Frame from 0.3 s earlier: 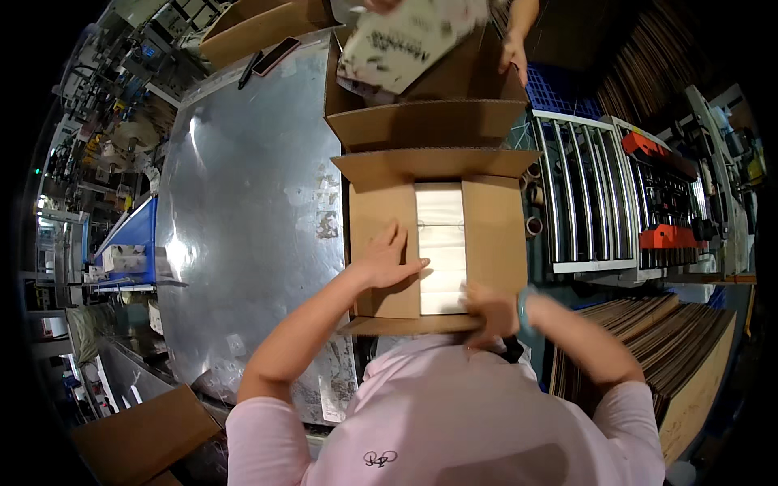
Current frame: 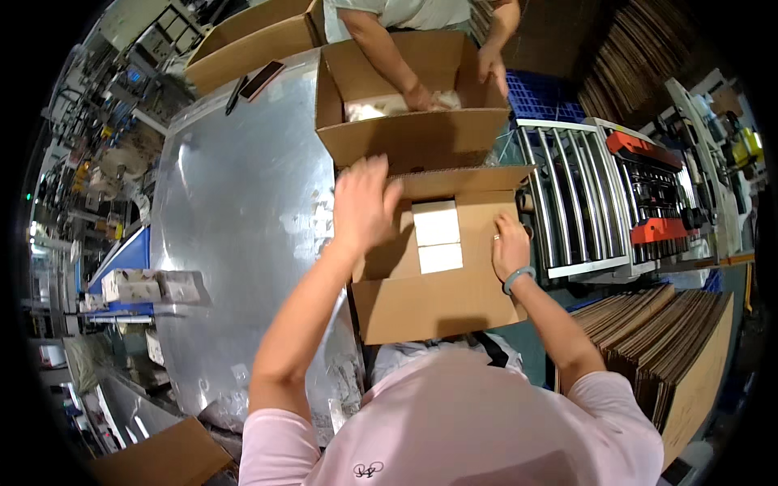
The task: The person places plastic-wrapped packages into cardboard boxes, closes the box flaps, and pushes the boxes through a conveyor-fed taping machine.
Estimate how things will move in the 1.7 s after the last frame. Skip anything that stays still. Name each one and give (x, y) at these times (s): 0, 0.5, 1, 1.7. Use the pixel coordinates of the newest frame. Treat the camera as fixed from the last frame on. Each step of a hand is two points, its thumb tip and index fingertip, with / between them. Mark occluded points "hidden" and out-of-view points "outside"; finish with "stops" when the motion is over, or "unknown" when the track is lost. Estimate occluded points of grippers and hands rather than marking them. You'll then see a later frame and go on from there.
brown cardboard box: (439, 258) (449, 254) (566, 201) (671, 174)
left hand: (407, 196)/(397, 171) (380, 262)/(360, 240) (495, 227)/(468, 224) (629, 150)/(618, 152)
right hand: (504, 237)/(506, 221) (522, 222)/(516, 230) (601, 146)/(599, 154) (679, 180)/(683, 173)

